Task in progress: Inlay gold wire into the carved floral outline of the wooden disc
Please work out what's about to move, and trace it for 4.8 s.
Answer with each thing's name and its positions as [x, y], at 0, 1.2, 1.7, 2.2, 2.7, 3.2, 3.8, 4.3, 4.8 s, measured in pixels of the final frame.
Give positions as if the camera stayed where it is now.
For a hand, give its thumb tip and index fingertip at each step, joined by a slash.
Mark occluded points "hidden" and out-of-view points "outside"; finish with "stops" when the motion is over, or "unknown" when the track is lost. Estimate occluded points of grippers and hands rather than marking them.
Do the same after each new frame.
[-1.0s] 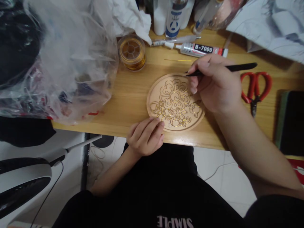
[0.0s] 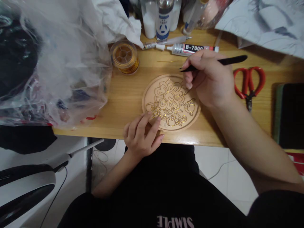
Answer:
left hand: [163, 134]/[159, 118] [163, 136]/[159, 117] [164, 135]/[159, 118] [165, 134]/[161, 118] [163, 136]/[162, 117] [168, 141]/[161, 118] [164, 137]/[160, 118] [158, 134]/[159, 119] [158, 134]/[160, 122]

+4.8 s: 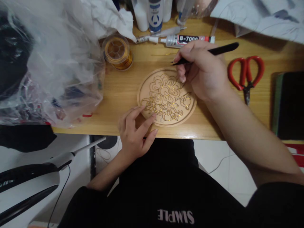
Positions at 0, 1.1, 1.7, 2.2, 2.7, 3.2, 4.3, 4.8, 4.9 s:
black tweezers: [206, 54] [205, 54] [205, 54] [205, 54] [205, 54] [223, 45] [175, 111] [174, 108] [174, 108]
left hand: [154, 129]/[156, 117] [158, 128]/[156, 113] [156, 128]/[154, 113] [153, 127]/[152, 112] [155, 127]/[154, 114] [152, 127]/[152, 115] stops
right hand: [181, 51]/[182, 60] [179, 51]/[181, 62] [179, 47]/[180, 61] [179, 44]/[173, 62] [180, 48]/[181, 60] [178, 52]/[180, 42] [166, 116]/[157, 114] [162, 113]/[157, 114] [162, 113]/[156, 113]

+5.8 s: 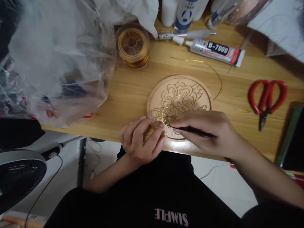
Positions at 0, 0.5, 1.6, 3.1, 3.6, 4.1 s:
black tweezers: [191, 130] [192, 130] [220, 118] hidden hidden hidden
left hand: [162, 135]/[162, 125] [162, 135]/[163, 126] [163, 141]/[165, 130] unknown
right hand: [178, 133]/[170, 130] [178, 135]/[169, 131] [193, 125]/[194, 126] unknown

